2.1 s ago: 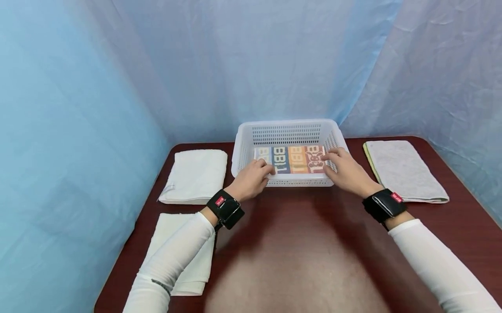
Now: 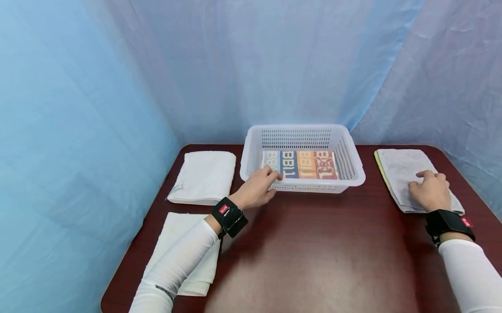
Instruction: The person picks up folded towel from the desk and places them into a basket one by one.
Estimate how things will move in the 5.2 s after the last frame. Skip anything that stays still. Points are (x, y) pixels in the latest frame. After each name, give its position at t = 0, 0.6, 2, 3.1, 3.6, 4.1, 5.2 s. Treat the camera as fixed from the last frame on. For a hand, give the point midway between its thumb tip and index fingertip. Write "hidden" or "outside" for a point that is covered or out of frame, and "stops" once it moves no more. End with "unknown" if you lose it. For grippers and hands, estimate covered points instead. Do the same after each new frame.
grey folded towel with yellow edge: (413, 178) (413, 178) (409, 178) (406, 182) (406, 183) stops
right hand: (418, 179) (424, 188) (420, 191) (419, 196) stops

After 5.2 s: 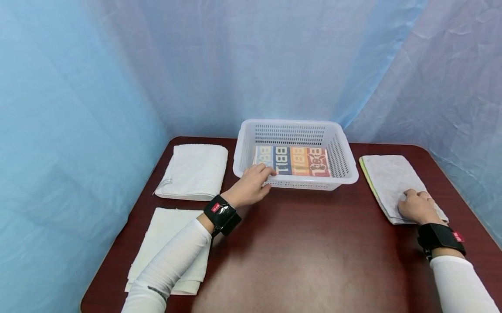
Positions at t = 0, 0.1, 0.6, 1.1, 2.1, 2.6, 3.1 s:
grey folded towel with yellow edge: (396, 186) (396, 186) (396, 187) (396, 188) (396, 192) (395, 193) (395, 196)
right hand: (408, 198) (408, 198) (408, 199) (408, 200) (408, 204) (407, 207) (407, 210)

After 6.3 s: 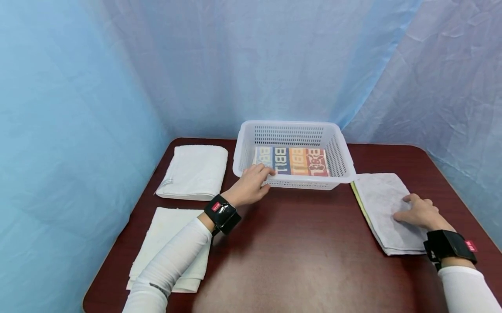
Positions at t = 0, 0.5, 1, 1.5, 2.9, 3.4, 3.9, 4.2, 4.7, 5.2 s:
grey folded towel with yellow edge: hidden hidden hidden (387, 224) (383, 237) (378, 239) (373, 242) (368, 244) (362, 246) (358, 245)
left hand: (274, 179) (274, 179) (274, 179) (274, 179) (274, 179) (274, 179) (274, 179) (274, 180) (275, 183) (276, 189)

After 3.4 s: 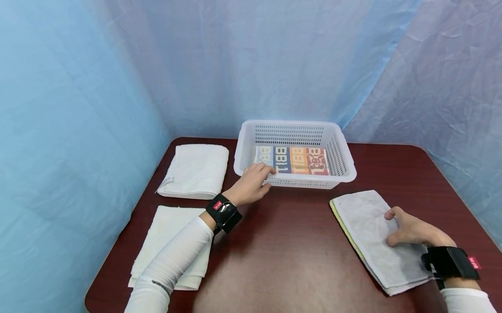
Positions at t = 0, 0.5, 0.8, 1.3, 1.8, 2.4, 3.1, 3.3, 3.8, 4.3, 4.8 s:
grey folded towel with yellow edge: (378, 238) (373, 241) (368, 243) (362, 244) (357, 244) (353, 244) (350, 245) (348, 245) (345, 247) (340, 248) (337, 249)
left hand: (274, 178) (275, 178) (275, 179) (275, 182) (277, 188) (278, 195) (277, 202) (277, 203) (280, 200) stops
right hand: (387, 229) (381, 231) (375, 233) (368, 233) (364, 233) (358, 234) (354, 234) (353, 234) (350, 234) (346, 236) (342, 236)

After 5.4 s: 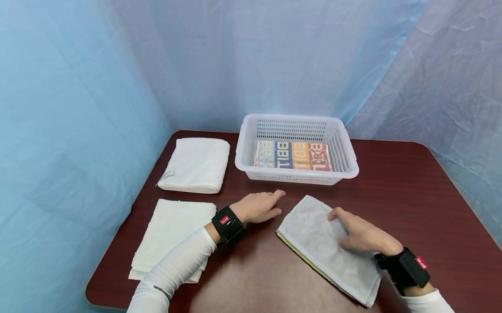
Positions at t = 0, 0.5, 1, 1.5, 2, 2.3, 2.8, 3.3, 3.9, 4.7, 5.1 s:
grey folded towel with yellow edge: (330, 246) (325, 246) (320, 246) (316, 246) (315, 246) (313, 246) stops
left hand: (284, 202) (287, 206) (287, 206) (287, 207) (287, 208) (286, 212) (286, 210) (288, 211) (289, 213) (288, 219) (285, 219)
right hand: (335, 232) (330, 232) (324, 231) (321, 231) (319, 230) (317, 230) (317, 228) (316, 225) (316, 218) (340, 232) (348, 236)

